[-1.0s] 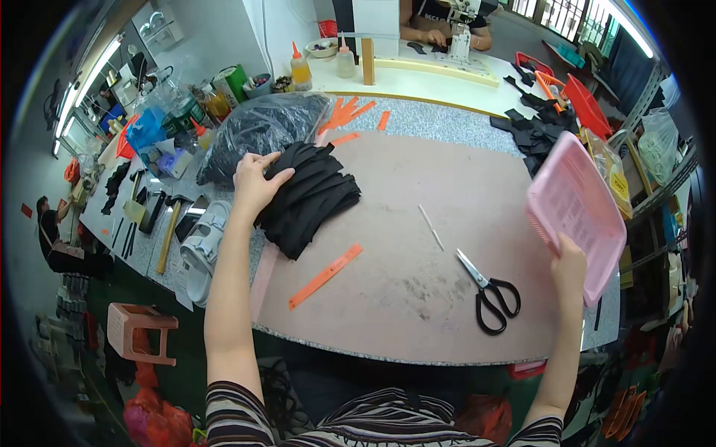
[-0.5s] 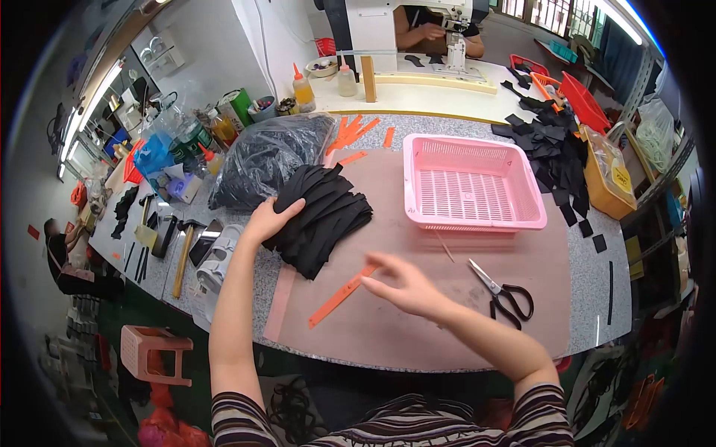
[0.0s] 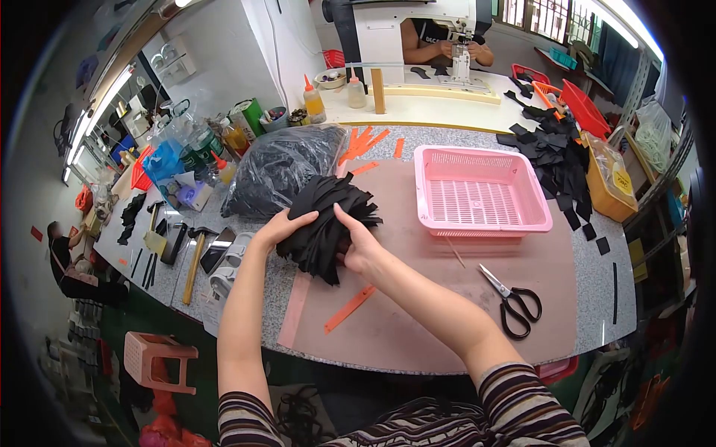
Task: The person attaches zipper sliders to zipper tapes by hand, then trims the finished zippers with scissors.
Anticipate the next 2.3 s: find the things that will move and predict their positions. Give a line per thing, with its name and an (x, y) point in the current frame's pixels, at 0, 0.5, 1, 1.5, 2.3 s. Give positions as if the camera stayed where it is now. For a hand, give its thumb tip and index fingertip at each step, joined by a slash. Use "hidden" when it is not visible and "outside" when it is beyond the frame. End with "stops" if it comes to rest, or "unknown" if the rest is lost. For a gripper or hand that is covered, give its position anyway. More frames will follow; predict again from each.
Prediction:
pink plastic basket: (481, 193) (481, 193) (481, 193) (481, 193) (505, 199)
stack of black fabric strips: (327, 226) (326, 224) (369, 177) (482, 196) (507, 197)
left hand: (318, 215)/(307, 213) (316, 210)/(309, 212) (353, 209)/(338, 160) (465, 203)/(469, 168) (484, 229)/(487, 224)
right hand: (332, 204)/(326, 218) (336, 200)/(316, 210) (376, 182)/(354, 173) (516, 210)/(487, 216) (593, 376)/(595, 377)

